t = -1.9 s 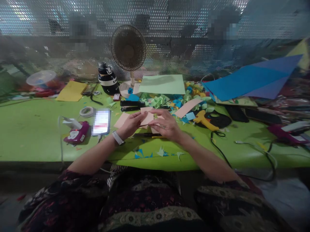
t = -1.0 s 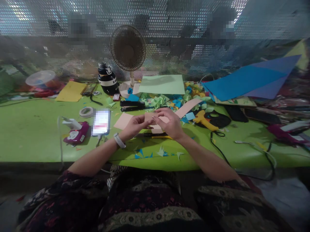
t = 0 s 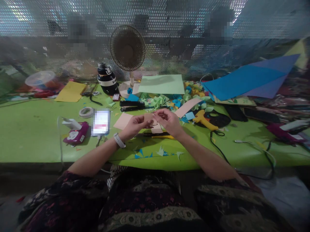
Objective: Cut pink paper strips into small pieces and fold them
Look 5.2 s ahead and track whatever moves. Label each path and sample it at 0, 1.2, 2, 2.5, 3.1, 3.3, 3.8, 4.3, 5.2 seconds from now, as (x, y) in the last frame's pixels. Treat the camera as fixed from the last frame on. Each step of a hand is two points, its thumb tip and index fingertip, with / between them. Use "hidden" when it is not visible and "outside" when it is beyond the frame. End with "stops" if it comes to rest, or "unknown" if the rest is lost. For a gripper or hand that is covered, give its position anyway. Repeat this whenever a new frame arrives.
yellow-handled knife: (157, 135) (157, 135) (157, 135) (157, 135) (157, 135) (157, 135) (156, 135) (158, 134) (169, 107)
small pink paper piece: (150, 119) (149, 115) (155, 112) (151, 116) (151, 117) (147, 117) (143, 112) (142, 112) (140, 110)
left hand: (153, 122)/(154, 121) (151, 120)/(151, 122) (147, 117)/(148, 119) (152, 122)/(151, 125) (150, 117)/(149, 120) (147, 114)/(144, 120) (142, 110)/(140, 115) (142, 109)/(139, 115) (140, 108)/(136, 114)
right hand: (153, 115)/(156, 115) (152, 121)/(156, 123) (158, 116)/(160, 119) (153, 125)/(156, 126) (153, 124)/(157, 126) (152, 133)/(155, 130) (159, 139)/(152, 134) (167, 138)/(161, 132) (182, 113)/(178, 108)

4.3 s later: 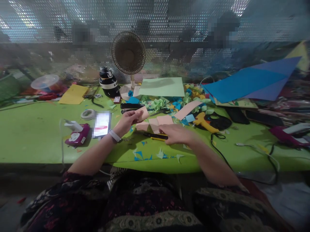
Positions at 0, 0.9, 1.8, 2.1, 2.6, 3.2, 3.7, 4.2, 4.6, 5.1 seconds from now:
yellow-handled knife: (157, 136) (168, 110) (161, 115) (160, 116) (160, 117) (159, 117) (156, 118) (155, 120) (150, 137) (155, 141)
small pink paper piece: (142, 114) (140, 112) (143, 115) (144, 115) (143, 116) (142, 115) (142, 114) (142, 115) (141, 117) (135, 119)
left hand: (142, 112)/(139, 117) (140, 110)/(136, 116) (141, 112)/(142, 117) (142, 113)/(142, 117) (142, 113)/(141, 118) (141, 111)/(141, 116) (141, 110)/(139, 116) (141, 112)/(139, 118) (142, 112)/(140, 115) (144, 125)/(134, 126)
right hand: (167, 141)/(161, 134) (181, 115)/(178, 110) (175, 119)/(170, 113) (173, 121)/(168, 115) (173, 121)/(168, 116) (173, 121)/(167, 116) (168, 122)/(164, 116) (163, 123)/(164, 120) (165, 137)/(158, 136) (158, 137)/(159, 137)

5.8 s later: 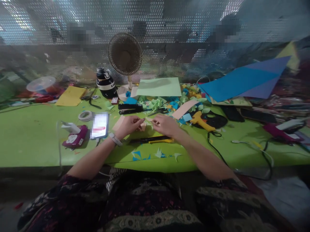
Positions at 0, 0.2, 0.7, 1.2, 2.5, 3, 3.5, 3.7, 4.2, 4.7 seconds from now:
small pink paper piece: (153, 121) (147, 122) (147, 121) (150, 123) (149, 126) (149, 126) (149, 126) (149, 126) (146, 120) (145, 121)
left hand: (147, 119)/(143, 126) (146, 117)/(146, 125) (146, 117)/(145, 121) (149, 126)/(152, 124) (152, 127)/(151, 130) (154, 130)/(151, 131) (154, 130)/(151, 132) (154, 131)/(150, 132) (151, 124)/(150, 125) (151, 128)/(150, 130)
right hand: (154, 124)/(154, 124) (150, 127)/(148, 126) (147, 127)/(145, 127) (148, 122)/(151, 119) (148, 121)/(149, 123) (148, 121)/(150, 123) (148, 121)/(150, 123) (148, 122)/(150, 124) (148, 120)/(155, 124) (149, 122)/(154, 126)

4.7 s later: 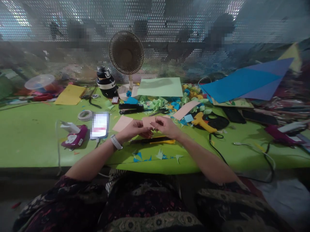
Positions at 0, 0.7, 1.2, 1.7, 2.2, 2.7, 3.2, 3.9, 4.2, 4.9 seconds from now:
yellow-handled knife: (155, 140) (155, 140) (155, 140) (155, 140) (155, 140) (155, 140) (152, 137) (167, 113) stops
small pink paper piece: (148, 122) (149, 120) (148, 118) (147, 120) (153, 114) (146, 118) (142, 114) stops
left hand: (152, 129)/(151, 131) (151, 127)/(150, 130) (149, 125)/(147, 127) (150, 127)/(149, 129) (147, 124)/(146, 127) (146, 118)/(141, 121) (141, 110)/(137, 117) stops
right hand: (150, 123)/(155, 127) (150, 124)/(155, 126) (156, 126)/(157, 126) (152, 127)/(155, 128) (158, 119)/(160, 121) (151, 131)/(155, 130) (158, 140)/(153, 137) (164, 113)/(167, 119) (163, 114)/(167, 119) (164, 113)/(170, 119)

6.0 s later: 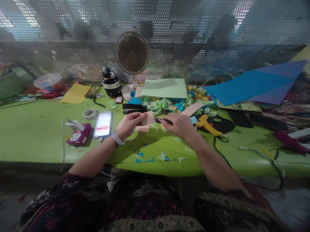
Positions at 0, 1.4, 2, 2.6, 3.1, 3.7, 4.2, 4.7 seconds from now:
yellow-handled knife: (164, 121) (156, 136) (160, 151) stops
small pink paper piece: (148, 118) (145, 116) hidden hidden hidden (126, 123) stops
long pink paper strip: (192, 108) (192, 108) (192, 108) (196, 108) (195, 109) (163, 100) (159, 118) (156, 123)
left hand: (147, 114)/(145, 119) (144, 112)/(140, 117) (143, 122)/(139, 119) (143, 119)/(141, 120) (144, 119)/(142, 122) (147, 112)/(153, 120) (149, 116)/(158, 124) (159, 137)/(160, 134)
right hand: (160, 120)/(161, 121) (152, 137)/(158, 138) (164, 125)/(165, 123) (181, 120)/(183, 119) (183, 114)/(185, 116) (161, 121)/(155, 120) (151, 129)/(148, 127) (155, 122)/(152, 118)

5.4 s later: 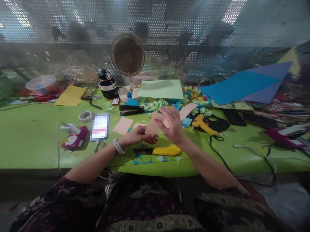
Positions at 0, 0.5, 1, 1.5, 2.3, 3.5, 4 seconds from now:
long pink paper strip: (155, 123) (154, 125) (154, 125) (154, 125) (153, 129) stops
left hand: (157, 137)/(156, 138) (157, 137)/(156, 139) (157, 137)/(155, 139) (158, 136)/(154, 140) (157, 132)/(158, 133) (156, 130)/(157, 135) (155, 127)/(156, 134)
right hand: (156, 120)/(157, 108) (157, 120)/(155, 113) (157, 119)/(155, 114) (158, 118)/(155, 115) (157, 120)/(153, 119) (154, 123)/(150, 119) (155, 120)/(154, 120)

